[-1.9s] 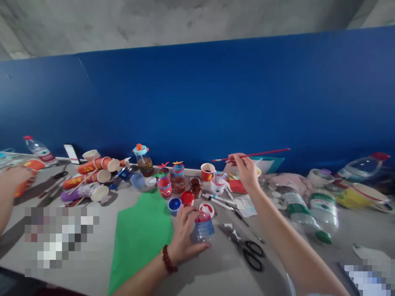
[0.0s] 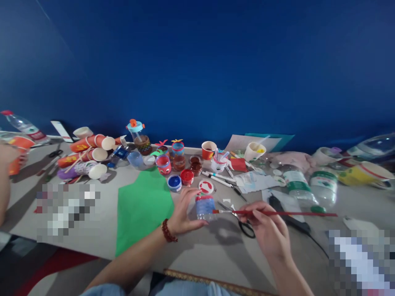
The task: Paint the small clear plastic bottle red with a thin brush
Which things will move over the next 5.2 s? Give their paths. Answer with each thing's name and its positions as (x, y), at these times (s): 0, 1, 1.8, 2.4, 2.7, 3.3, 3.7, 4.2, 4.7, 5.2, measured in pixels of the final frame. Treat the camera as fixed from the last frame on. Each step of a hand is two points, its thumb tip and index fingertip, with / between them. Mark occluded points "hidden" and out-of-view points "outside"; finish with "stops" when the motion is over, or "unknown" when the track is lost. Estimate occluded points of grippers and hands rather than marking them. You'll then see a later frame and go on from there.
small clear plastic bottle with blue and red painted bands: (205, 208) (204, 207) (204, 206) (204, 207) (203, 207) (204, 206) (203, 206) (204, 207) (209, 215) (214, 214)
thin paintbrush with long red handle: (270, 213) (266, 221) (265, 220) (260, 218) (260, 218) (261, 217) (256, 216) (250, 238) (244, 237) (241, 231)
left hand: (208, 227)/(202, 192) (206, 230)/(199, 192) (206, 229)/(199, 191) (204, 230)/(197, 191) (204, 228)/(196, 190) (203, 228)/(196, 191) (201, 228)/(194, 190) (196, 229)/(195, 189) (199, 238)/(202, 194) (210, 236)/(208, 196)
right hand: (253, 209)/(249, 213) (246, 215)/(242, 217) (250, 215)/(247, 217) (249, 213)/(246, 216) (249, 213)/(246, 216) (249, 212)/(247, 216) (247, 212)/(244, 216) (228, 226)/(230, 199) (217, 232)/(222, 198) (221, 229)/(218, 199)

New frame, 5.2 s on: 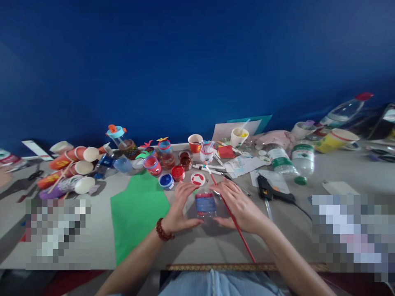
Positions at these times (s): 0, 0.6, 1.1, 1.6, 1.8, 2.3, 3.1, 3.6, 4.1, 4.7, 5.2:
thin paintbrush with long red handle: (231, 214) (261, 201) (254, 216) (252, 213) (252, 211) (253, 211) (257, 210) (252, 217) (252, 215) (255, 209) (256, 211)
left hand: (204, 225)/(198, 187) (203, 215)/(196, 187) (204, 213)/(197, 187) (204, 214)/(197, 187) (204, 214)/(197, 187) (204, 214)/(197, 188) (204, 215)/(196, 188) stops
right hand: (214, 217)/(207, 189) (251, 197)/(238, 192) (241, 216)/(232, 214) (235, 213)/(227, 213) (240, 211)/(233, 211) (237, 211)/(229, 211) (249, 209)/(241, 209) (234, 214)/(225, 216) (236, 214)/(227, 215) (245, 210)/(237, 210) (247, 211)/(240, 210)

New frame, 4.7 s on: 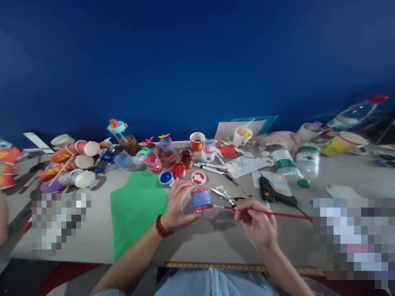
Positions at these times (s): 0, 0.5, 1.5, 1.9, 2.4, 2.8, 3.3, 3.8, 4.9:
small clear plastic bottle with blue and red painted bands: (201, 199) (201, 199) (202, 199) (202, 200) (204, 205) (207, 205) (207, 206) (208, 215) (207, 214)
thin paintbrush with long red handle: (257, 211) (258, 213) (259, 214) (269, 209) (236, 222) (231, 218) (229, 221) (263, 206) (198, 164)
left hand: (203, 216)/(197, 187) (203, 217)/(196, 187) (203, 218)/(197, 187) (202, 220)/(195, 187) (197, 228)/(198, 189) (202, 228)/(197, 186) (206, 224)/(203, 191) (205, 237)/(200, 197) (206, 234)/(201, 196)
right hand: (247, 212)/(238, 211) (249, 213)/(241, 211) (250, 215)/(242, 214) (262, 205)/(252, 204) (212, 223)/(215, 188) (216, 215)/(211, 188) (214, 217)/(207, 189) (234, 186)/(220, 178) (189, 169)/(186, 171)

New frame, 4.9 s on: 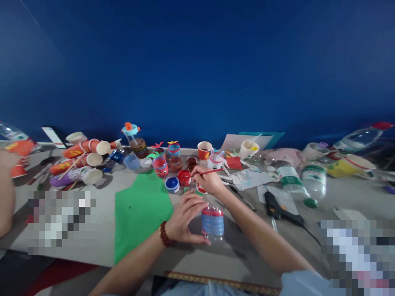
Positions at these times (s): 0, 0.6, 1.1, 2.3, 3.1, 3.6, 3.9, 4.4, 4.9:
small clear plastic bottle with blue and red painted bands: (212, 224) (206, 208) stops
thin paintbrush with long red handle: (206, 173) (270, 192) (265, 233) (264, 233) (264, 235) (259, 239) (261, 239) (264, 234) (265, 232)
left hand: (210, 245)/(208, 205) (208, 227)/(200, 192) (209, 226)/(201, 192) (208, 224)/(201, 191) (209, 226)/(200, 192) (209, 225)/(201, 192) (209, 226)/(201, 192) stops
right hand: (196, 176)/(193, 178) (243, 187)/(239, 186) (255, 229)/(250, 231) (251, 229)/(246, 231) (257, 229)/(250, 233) (242, 230)/(234, 234) (246, 231)/(238, 235) (259, 231)/(252, 234) (256, 228)/(252, 229)

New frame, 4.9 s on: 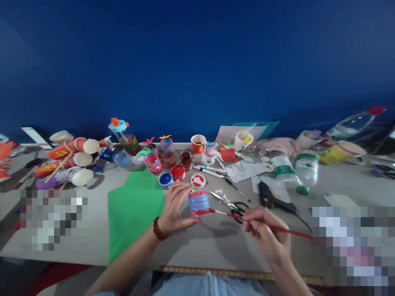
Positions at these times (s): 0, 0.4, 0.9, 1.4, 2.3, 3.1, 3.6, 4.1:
thin paintbrush with long red handle: (258, 224) (258, 222) (262, 224) (249, 245) (255, 244) (254, 240) (261, 234) (259, 231)
right hand: (249, 220)/(245, 222) (251, 219)/(247, 221) (256, 222)/(252, 226) (230, 233)/(222, 237) (239, 234)/(231, 237) (238, 230)/(230, 234) (248, 228)/(241, 232) (247, 225)/(241, 230)

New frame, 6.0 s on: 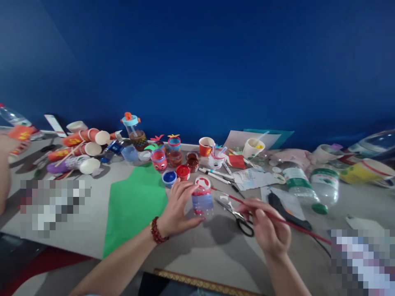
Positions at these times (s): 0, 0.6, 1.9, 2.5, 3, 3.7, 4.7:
thin paintbrush with long red handle: (265, 213) (263, 224) (267, 222) (269, 220) (270, 219) (271, 220) (272, 207)
right hand: (254, 208)/(242, 205) (249, 220)/(240, 221) (249, 220)/(240, 219) (253, 217)/(245, 217) (253, 216)/(244, 216) (258, 216)/(248, 216) (261, 200)/(249, 207)

